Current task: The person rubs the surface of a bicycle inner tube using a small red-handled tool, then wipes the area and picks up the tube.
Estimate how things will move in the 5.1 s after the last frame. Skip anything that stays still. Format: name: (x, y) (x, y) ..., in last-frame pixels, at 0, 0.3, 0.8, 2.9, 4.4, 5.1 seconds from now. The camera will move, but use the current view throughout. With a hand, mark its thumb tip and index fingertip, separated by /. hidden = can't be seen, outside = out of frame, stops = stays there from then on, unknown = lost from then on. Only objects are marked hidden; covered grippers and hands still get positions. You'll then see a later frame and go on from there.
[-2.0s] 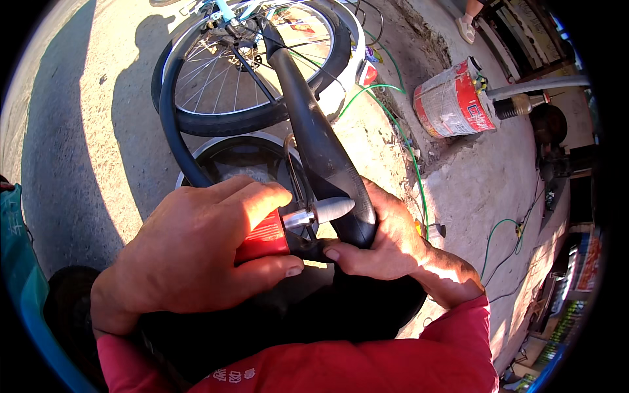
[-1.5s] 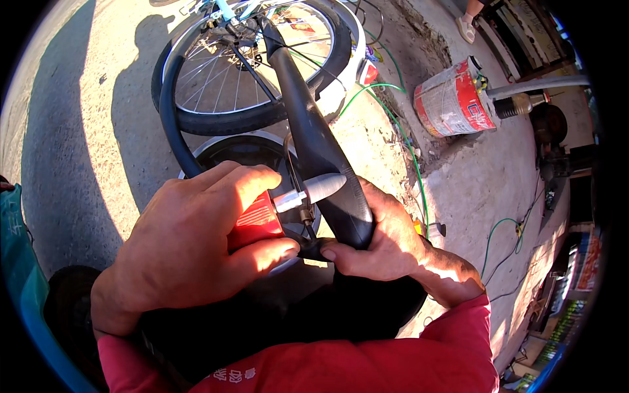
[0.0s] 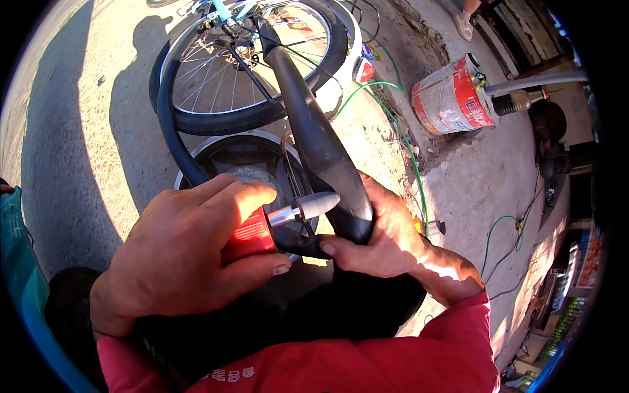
red rotary tool with gray grinding tip: (258, 228) (265, 218) (257, 219) (256, 243) (239, 177) (237, 182)
black bicycle inner tube: (318, 142) (325, 144) (319, 145) (298, 144) (310, 120) (311, 122)
left hand: (265, 262)/(262, 193) (278, 257)/(269, 188) (279, 258)/(264, 185) (271, 284)/(258, 214) (255, 211)/(249, 145) (258, 215)/(248, 154)
right hand: (326, 247)/(317, 171) (334, 246)/(322, 171) (329, 246)/(321, 171) (320, 253)/(308, 183) (330, 234)/(323, 171) (324, 233)/(319, 172)

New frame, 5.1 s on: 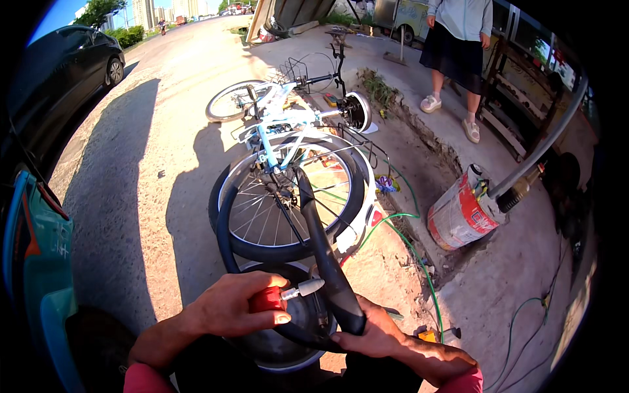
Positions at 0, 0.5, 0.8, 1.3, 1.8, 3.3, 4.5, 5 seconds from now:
red rotary tool with gray grinding tip: (274, 299) (269, 302) (270, 310) (279, 314) (281, 321) (277, 319) (277, 321) (281, 317)
black bicycle inner tube: (327, 263) (340, 261) (342, 269) (337, 275) (331, 276) (330, 274) (330, 276) (325, 275)
left hand: (284, 319)/(283, 283) (279, 325)/(279, 287) (278, 333)/(281, 291) (283, 337)/(289, 298) (286, 343)/(289, 303) (281, 345)/(279, 305) (281, 347)/(280, 307) (288, 343)/(287, 300)
right hand: (330, 338)/(331, 297) (343, 336)/(341, 298) (341, 337)/(338, 291) (337, 341)/(335, 298) (333, 343)/(332, 300) stops

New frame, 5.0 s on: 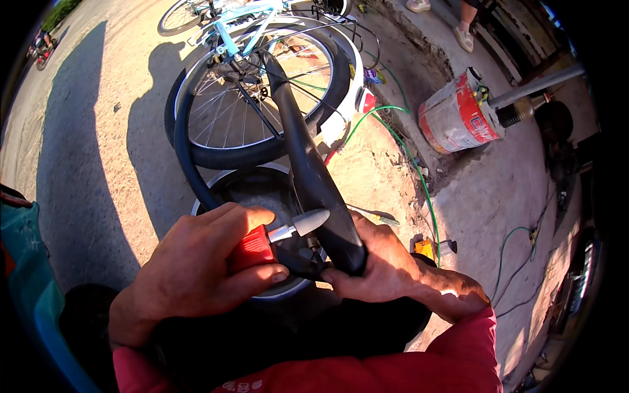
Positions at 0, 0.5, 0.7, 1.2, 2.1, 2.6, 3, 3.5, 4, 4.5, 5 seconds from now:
red rotary tool with gray grinding tip: (259, 245) (250, 245) (255, 249) (265, 251) (267, 262) (271, 268) (267, 266) (274, 268) (268, 268) (279, 268) (272, 268)
black bicycle inner tube: (312, 177) (307, 175) (308, 172) (315, 177) (325, 185) (323, 186) (325, 186) (320, 185) (322, 185) (316, 186) (317, 185)
left hand: (275, 282)/(265, 219) (270, 282)/(258, 223) (279, 282)/(263, 223) (287, 283)/(271, 226) (279, 295)/(273, 234) (283, 303)/(281, 240) (276, 301)/(273, 238) (284, 304)/(281, 240) (279, 305)/(274, 243) (288, 303)/(286, 241) (281, 303)/(277, 242)
right hand: (328, 274)/(322, 202) (320, 272)/(318, 206) (323, 273)/(320, 207) (326, 275)/(324, 216) (330, 274)/(326, 209) (328, 276)/(321, 212) (329, 275)/(321, 208) (328, 274)/(316, 216) (327, 273)/(320, 210) (324, 272)/(316, 216) (327, 278)/(317, 219)

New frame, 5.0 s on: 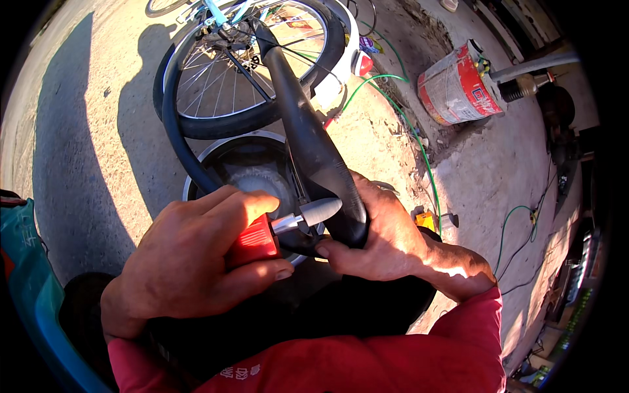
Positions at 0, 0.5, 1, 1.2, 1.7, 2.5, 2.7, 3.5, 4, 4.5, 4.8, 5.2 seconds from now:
red rotary tool with gray grinding tip: (262, 236) (247, 224) (262, 233) (260, 232) (256, 217) (254, 226) (252, 220) (248, 214) (254, 216) (251, 216) (245, 214) (256, 232)
black bicycle inner tube: (312, 145) (316, 144) (306, 144) (307, 144) (306, 144) (313, 143) (314, 144) (312, 143) (324, 139) stops
left hand: (275, 277)/(268, 207) (262, 263)/(256, 192) (276, 277)/(271, 206) (273, 269)/(265, 198) (275, 256)/(261, 184) (270, 263)/(256, 193) (273, 265)/(259, 193) (265, 255)/(256, 187) (268, 254)/(256, 182) (265, 258)/(254, 187) (257, 253)/(246, 182) (266, 269)/(256, 197)
right hand: (326, 248)/(313, 182) (328, 245)/(314, 176) (323, 249)/(311, 183) (324, 247)/(314, 182) (323, 246)/(316, 162) (325, 245)/(318, 171) (325, 244)/(318, 170) (325, 245)/(318, 171) (333, 243)/(324, 164) (338, 246)/(326, 172) stops

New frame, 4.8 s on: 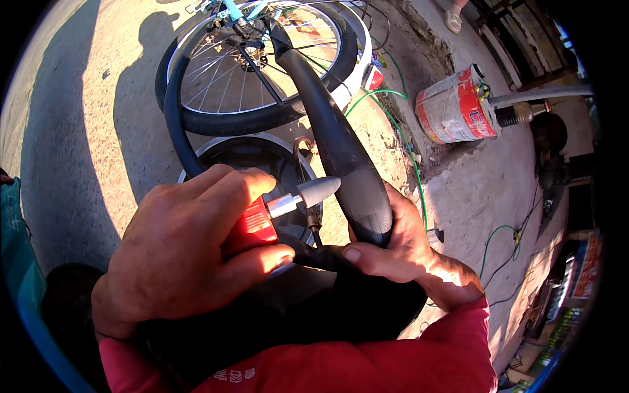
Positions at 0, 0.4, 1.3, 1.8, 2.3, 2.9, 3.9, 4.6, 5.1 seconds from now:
red rotary tool with gray grinding tip: (258, 218) (268, 237) (266, 226) (274, 242) (273, 240) (259, 224) (268, 219) (271, 221) (272, 224)
black bicycle inner tube: (339, 147) (335, 149) (331, 152) (329, 153) (323, 151) (329, 145) (341, 147) (323, 150) (323, 150)
left hand: (267, 259)/(263, 185) (275, 275)/(271, 202) (282, 267)/(271, 193) (286, 283)/(280, 210) (284, 279)/(280, 206) (274, 264)/(262, 192) (274, 256)/(277, 184) (288, 268)/(285, 198) (292, 268)/(288, 195)
right hand: (344, 257)/(336, 183) (341, 258)/(332, 182) (338, 261)/(328, 181) (335, 259)/(324, 182) (334, 261)/(326, 185) (336, 256)/(331, 187) (344, 256)/(339, 184) (331, 254)/(328, 179) (330, 254)/(327, 177)

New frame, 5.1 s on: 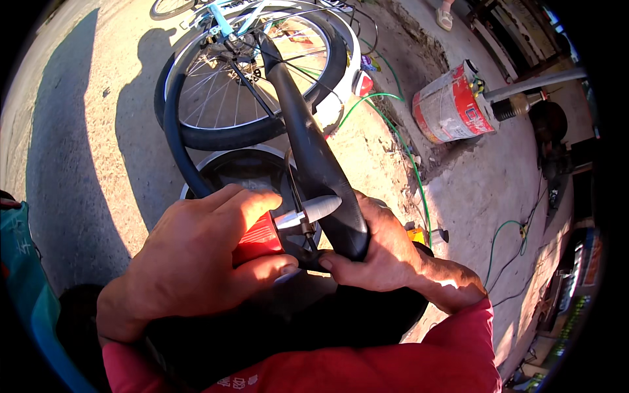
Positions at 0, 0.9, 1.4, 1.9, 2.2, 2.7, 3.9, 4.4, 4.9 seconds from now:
red rotary tool with gray grinding tip: (264, 233) (262, 235) (267, 244) (255, 231) (257, 226) (264, 231) (263, 230) (251, 232) (259, 228)
black bicycle inner tube: (313, 160) (322, 158) (318, 160) (332, 154) (329, 156) (321, 156) (311, 159) stops
left hand: (286, 274)/(278, 205) (281, 278)/(269, 206) (280, 280)/(271, 212) (265, 266)/(260, 198) (271, 264)/(264, 197) (280, 269)/(270, 201) (278, 266)/(268, 197) (267, 270)/(254, 202) (272, 268)/(262, 201)
right hand: (325, 261)/(318, 186) (331, 259)/(324, 185) (328, 260)/(320, 187) (336, 254)/(332, 178) (334, 256)/(330, 181) (331, 258)/(326, 182) (327, 260)/(322, 185) (330, 260)/(325, 184) (328, 261)/(321, 187)

